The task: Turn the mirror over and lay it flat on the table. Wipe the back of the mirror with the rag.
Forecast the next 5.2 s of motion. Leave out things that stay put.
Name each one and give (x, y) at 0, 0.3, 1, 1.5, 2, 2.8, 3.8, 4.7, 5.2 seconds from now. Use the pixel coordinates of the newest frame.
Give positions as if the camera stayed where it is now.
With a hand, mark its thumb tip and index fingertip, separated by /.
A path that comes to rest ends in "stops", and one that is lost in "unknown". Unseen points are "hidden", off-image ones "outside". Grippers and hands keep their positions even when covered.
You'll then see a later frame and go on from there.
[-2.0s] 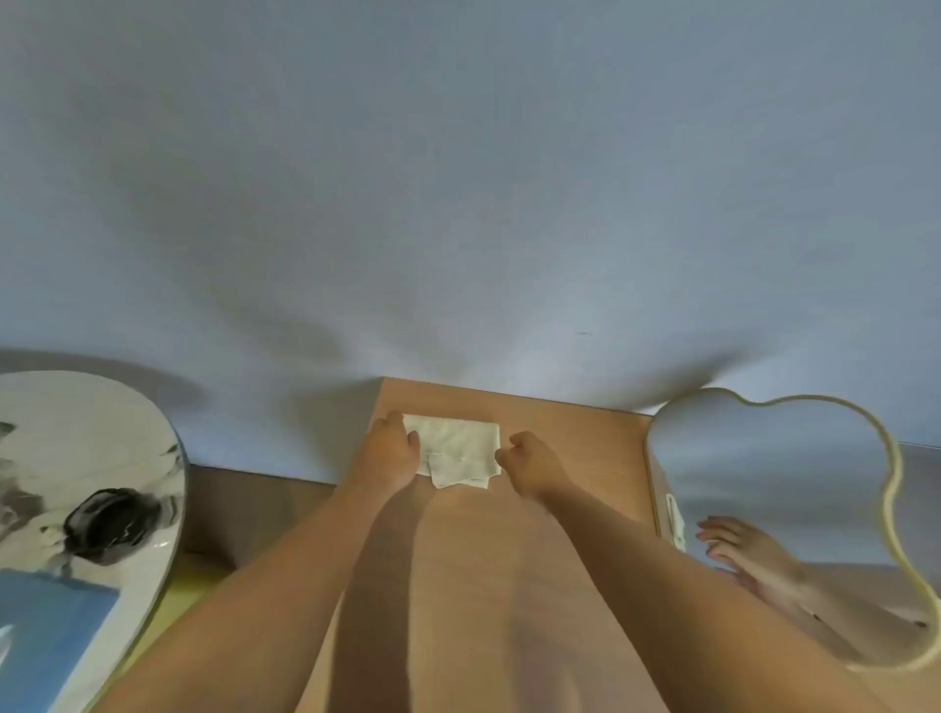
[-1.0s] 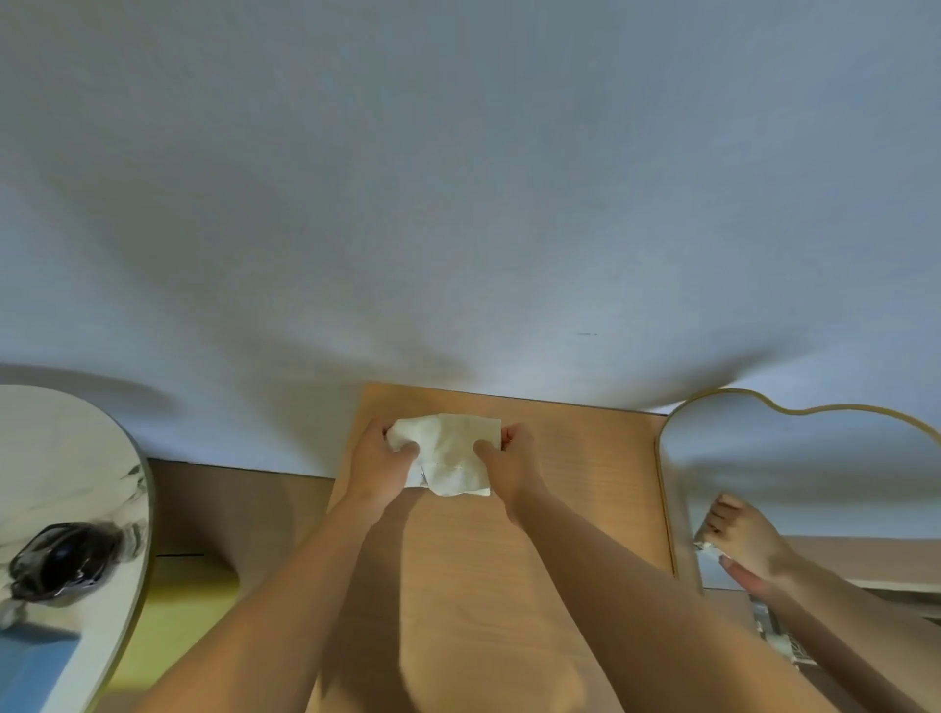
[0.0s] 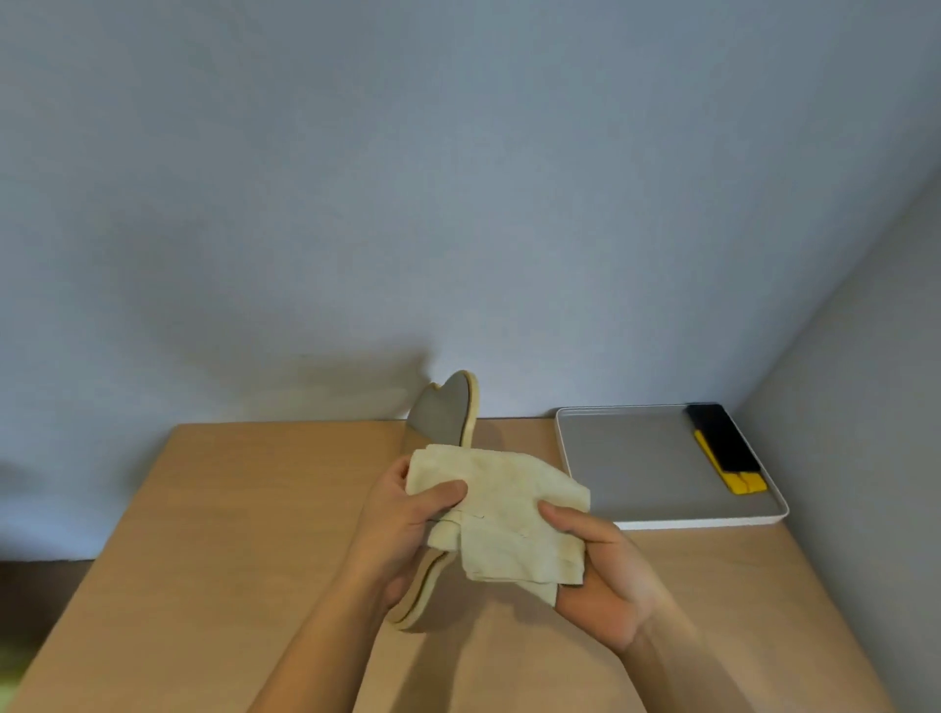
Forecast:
cream cloth rag: (500, 517) (602, 518) (555, 517) (545, 488) (444, 500) (292, 505) (264, 454) (299, 414) (275, 418)
cloud-shaped wooden mirror: (435, 492) (435, 492) (442, 498) (411, 499) (350, 494) (332, 501) (333, 497) (326, 509) (326, 509)
left hand: (471, 492)/(447, 465) (487, 459)/(465, 444) (476, 418)/(459, 399) (428, 412)/(423, 362) (317, 404)/(303, 373) (266, 434)/(264, 409) (260, 425)/(263, 400) (279, 461)/(258, 407) (274, 469)/(256, 413)
right hand: (528, 513)/(499, 498) (619, 514)/(584, 500) (565, 512)/(545, 503) (557, 480)/(537, 472) (449, 495)/(442, 479) (276, 545)/(280, 494) (252, 507)/(248, 449) (317, 430)/(310, 413) (278, 442)/(285, 420)

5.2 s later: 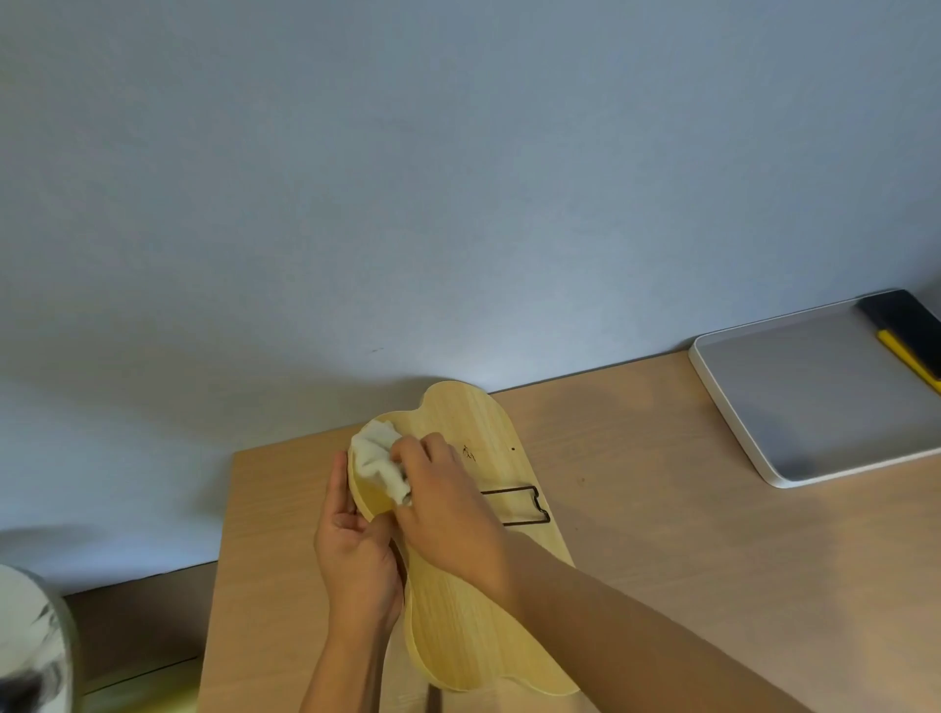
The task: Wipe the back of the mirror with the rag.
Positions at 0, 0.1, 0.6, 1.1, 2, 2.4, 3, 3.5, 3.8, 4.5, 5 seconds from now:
cream cloth rag: (379, 457) (392, 443) (473, 422) (498, 434) (517, 435) (469, 441) (584, 518) (586, 502) (518, 486) (526, 488) (607, 502)
cloud-shaped wooden mirror: (462, 537) (462, 537) (473, 541) (470, 540) (478, 532) (477, 532) (484, 527) (496, 522) (494, 517) (499, 514) (503, 518)
left hand: (398, 523)/(347, 452) (399, 517)/(346, 450) (397, 517)/(344, 451) (396, 516)/(342, 450) (408, 507)/(358, 438) (408, 506)/(356, 437) (422, 498)/(371, 424) (445, 489)/(410, 416) (454, 480)/(424, 408) (464, 476)/(461, 398) (457, 480)/(435, 409)
right hand: (396, 490)/(394, 459) (416, 468)/(412, 441) (495, 425)/(490, 420) (511, 453)/(507, 440) (552, 458)/(532, 440) (500, 469)/(487, 446) (593, 531)/(558, 517) (582, 508)/(564, 487) (531, 518)/(523, 450) (546, 523)/(527, 462) (619, 521)/(603, 486)

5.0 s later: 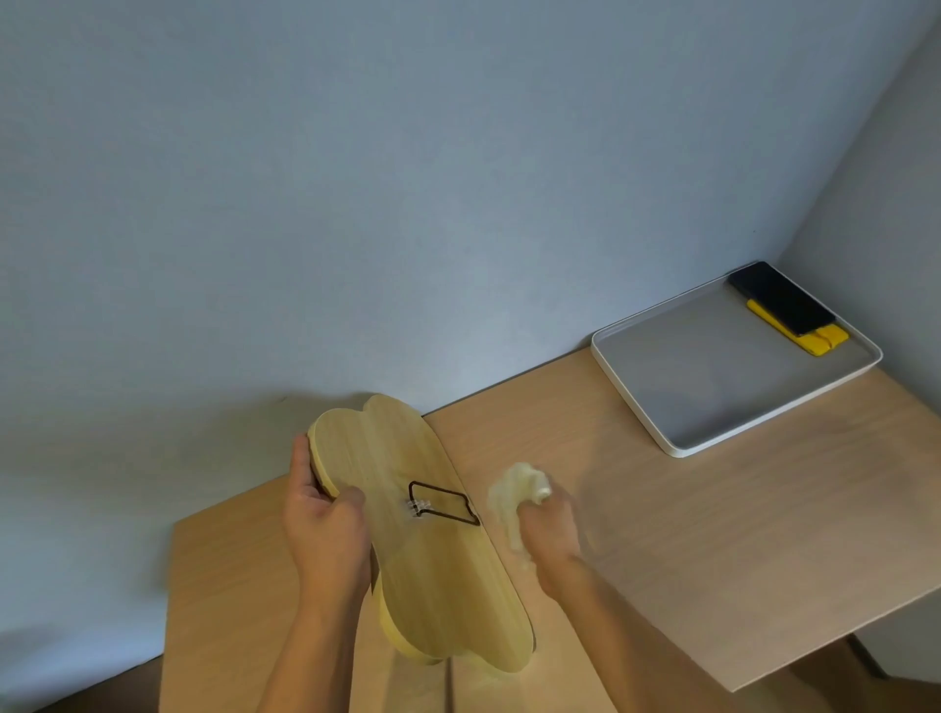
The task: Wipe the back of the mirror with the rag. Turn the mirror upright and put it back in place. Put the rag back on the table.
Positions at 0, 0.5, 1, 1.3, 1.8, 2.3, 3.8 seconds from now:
cream cloth rag: (516, 500) (506, 469) (540, 459) (569, 448) (593, 454) (699, 437) (239, 582)
cloud-shaped wooden mirror: (421, 534) (431, 526) (490, 510) (511, 512) (525, 511) (516, 477) (516, 477)
left hand: (354, 507)/(330, 445) (373, 488)/(345, 435) (456, 431)/(412, 366) (500, 417)/(461, 348) (538, 415)/(498, 346) (568, 409)/(542, 376) (197, 611)/(183, 591)
right hand: (528, 516)/(512, 486) (501, 484)/(495, 466) (540, 472)/(532, 455) (553, 477)/(542, 466) (570, 484)/(568, 481) (717, 456)/(676, 417) (289, 562)/(280, 553)

